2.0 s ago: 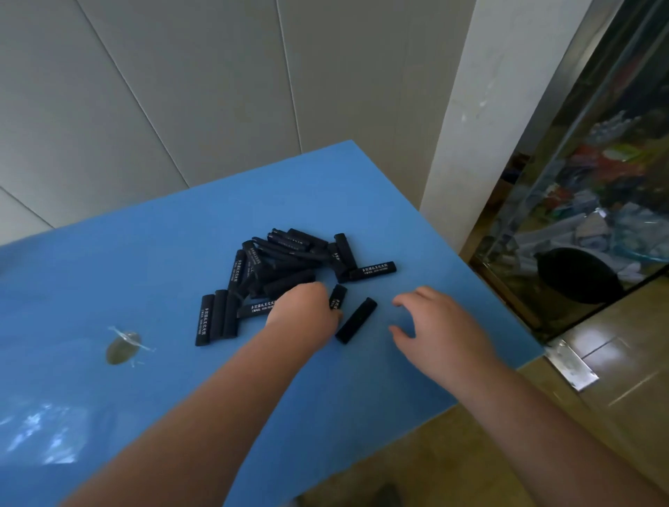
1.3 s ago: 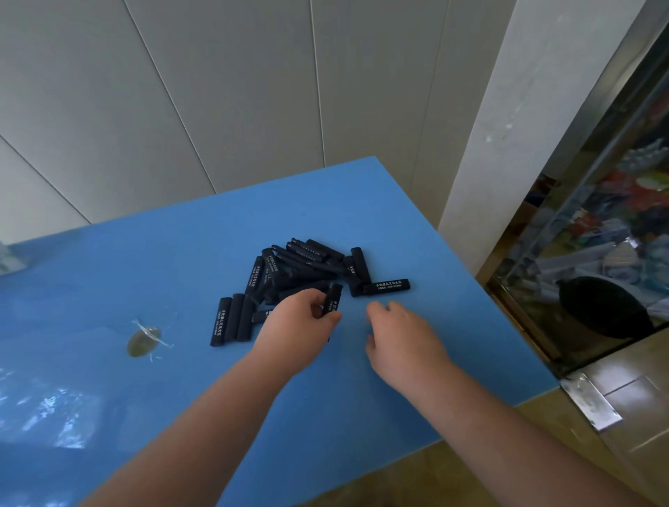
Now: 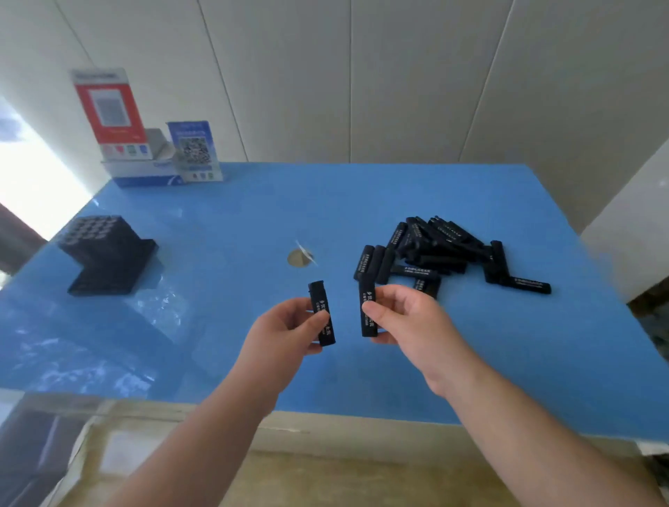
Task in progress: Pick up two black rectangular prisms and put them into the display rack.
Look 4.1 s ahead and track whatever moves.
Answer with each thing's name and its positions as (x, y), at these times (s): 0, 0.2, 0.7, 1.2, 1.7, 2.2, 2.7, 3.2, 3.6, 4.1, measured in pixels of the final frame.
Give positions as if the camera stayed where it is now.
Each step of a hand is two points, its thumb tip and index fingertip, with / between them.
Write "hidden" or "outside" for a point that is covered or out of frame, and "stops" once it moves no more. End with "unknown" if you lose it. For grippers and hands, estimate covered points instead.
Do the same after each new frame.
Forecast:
black rectangular lighter with white text: (322, 313) (219, 339) (31, 396) (28, 310) (35, 232) (80, 244) hidden hidden hidden hidden
black rectangular lighter with white text: (368, 306) (278, 326) (108, 359) (94, 292) (111, 255) (121, 251) stops
left hand: (323, 314)/(328, 306) (220, 340)/(227, 330) (35, 395)/(37, 374) (27, 309)/(26, 297) (39, 227)/(36, 214) (81, 245)/(87, 235) (82, 245)/(86, 241) (72, 238)/(83, 240) (71, 239)/(80, 241) (76, 247)/(85, 246)
right hand: (366, 304)/(360, 299) (270, 328)/(266, 325) (87, 366)/(87, 351) (80, 290)/(76, 282) (99, 248)/(94, 241) (111, 249)/(108, 240) (110, 249)/(102, 239) (107, 250)/(98, 241) (105, 254)/(94, 244) (109, 257)/(99, 249)

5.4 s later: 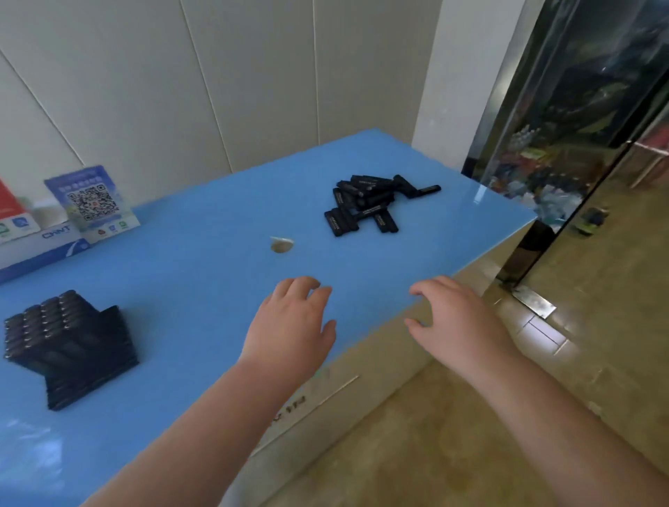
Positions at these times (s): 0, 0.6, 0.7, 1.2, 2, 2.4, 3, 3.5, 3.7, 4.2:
black rectangular lighter with white text: (380, 223) (380, 223) (380, 223) (380, 223) (389, 220) (383, 217) (400, 205) (366, 229) (340, 250) (231, 380)
black rectangular lighter with white text: (389, 221) (389, 221) (389, 221) (389, 221) (389, 221) (399, 218) (432, 192) (397, 208) (374, 224) (268, 325)
left hand: (334, 314)/(328, 279) (421, 271)/(410, 245) (418, 256)/(408, 234) (390, 221)/(381, 221) (396, 213)/(390, 211) (391, 212)/(397, 206) (411, 201)/(413, 198) (381, 228)/(381, 220) (354, 247)/(353, 240) (245, 384)/(239, 374)
right hand: (406, 315)/(408, 288) (475, 278)/(474, 256) (472, 263)/(471, 243) (443, 224)/(442, 211) (410, 219)/(410, 215) (405, 219)/(403, 215) (435, 190)/(430, 191) (404, 205)/(399, 204) (382, 221)/(377, 222) (278, 328)/(271, 327)

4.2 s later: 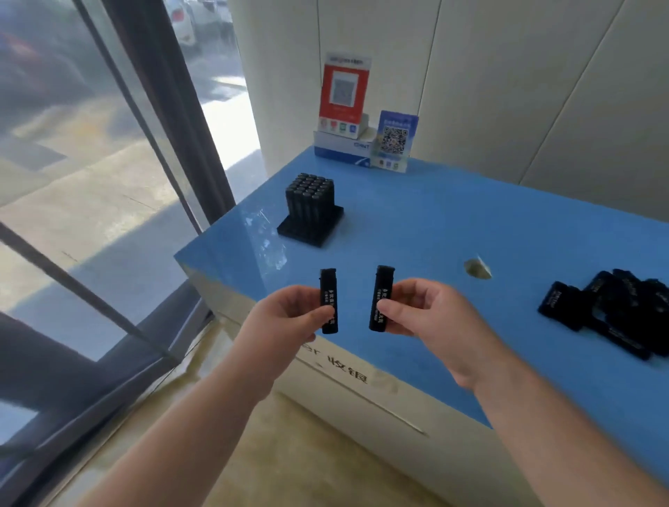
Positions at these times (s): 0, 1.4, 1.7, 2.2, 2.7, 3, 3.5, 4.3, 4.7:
black rectangular lighter with white text: (329, 301) (290, 208) (301, 218) (304, 219) (305, 219) (305, 219) (304, 218) hidden hidden
black rectangular lighter with white text: (382, 298) (304, 202) (308, 209) (303, 210) (305, 211) (309, 212) (305, 212) hidden hidden
left hand: (329, 310)/(332, 300) (279, 207)/(277, 202) (284, 210)/(286, 209) (286, 213)/(283, 210) (285, 213)/(283, 209) (286, 213)/(282, 209) (285, 213)/(281, 210) (340, 251)/(356, 234) (440, 374)/(467, 341)
right hand: (382, 305)/(380, 300) (299, 206)/(299, 199) (303, 211)/(307, 205) (298, 213)/(298, 209) (300, 214)/(299, 209) (303, 215)/(301, 212) (301, 215)/(298, 219) (396, 301)/(419, 292) (530, 483)/(582, 471)

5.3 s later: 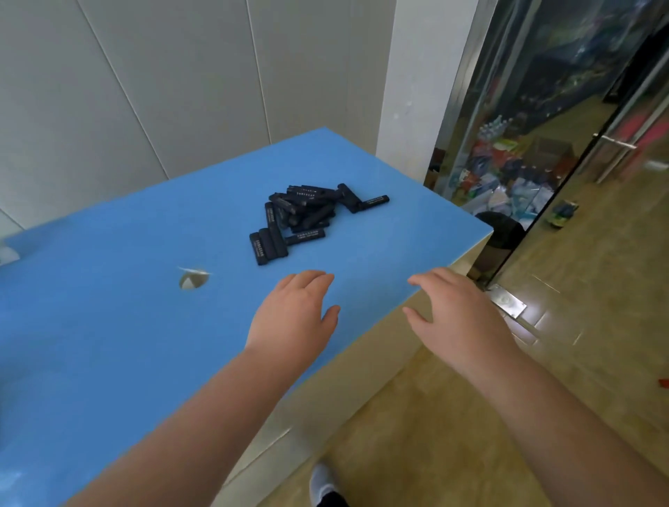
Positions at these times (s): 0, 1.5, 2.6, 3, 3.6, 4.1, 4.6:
black rectangular lighter with white text: (305, 236) (313, 226) (308, 223) (245, 279) outside outside outside
black rectangular lighter with white text: (318, 215) (314, 214) (346, 205) (275, 257) (51, 506) outside outside
left hand: (335, 300)/(329, 266) (317, 229)/(315, 228) (316, 227)/(312, 226) (261, 288)/(252, 279) outside outside outside
right hand: (405, 302)/(408, 272) (332, 217)/(324, 214) (341, 194)/(338, 195) (274, 248)/(263, 245) outside outside outside

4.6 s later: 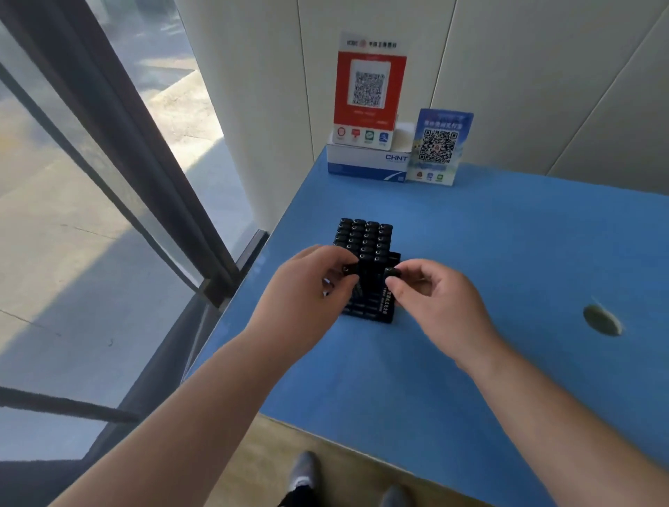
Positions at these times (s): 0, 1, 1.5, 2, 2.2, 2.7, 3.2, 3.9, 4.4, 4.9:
black rectangular lighter with white text: (389, 292) (380, 277) hidden hidden hidden hidden hidden hidden hidden hidden
left hand: (350, 278)/(357, 264) (356, 274)/(359, 273) (360, 277)/(367, 255) (473, 367)/(495, 330) (570, 446)/(596, 403) outside outside outside outside outside
right hand: (390, 280)/(390, 279) (384, 280)/(379, 270) (400, 296)/(406, 278) (582, 411)/(606, 390) outside outside outside outside outside outside

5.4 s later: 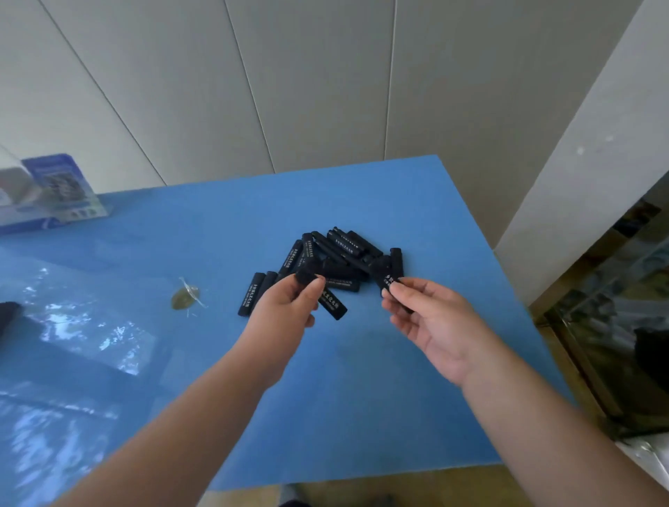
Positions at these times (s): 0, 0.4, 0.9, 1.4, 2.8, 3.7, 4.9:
black rectangular lighter with white text: (324, 297) (241, 327) (27, 445) outside outside outside hidden
black rectangular lighter with white text: (389, 283) (305, 305) (85, 394) outside outside outside hidden
left hand: (323, 278)/(329, 281) (239, 315)/(247, 315) (15, 432)/(24, 411) outside outside outside (5, 481)/(53, 412)
right hand: (392, 289)/(391, 284) (302, 306)/(294, 312) (66, 408)/(73, 407) outside outside outside outside

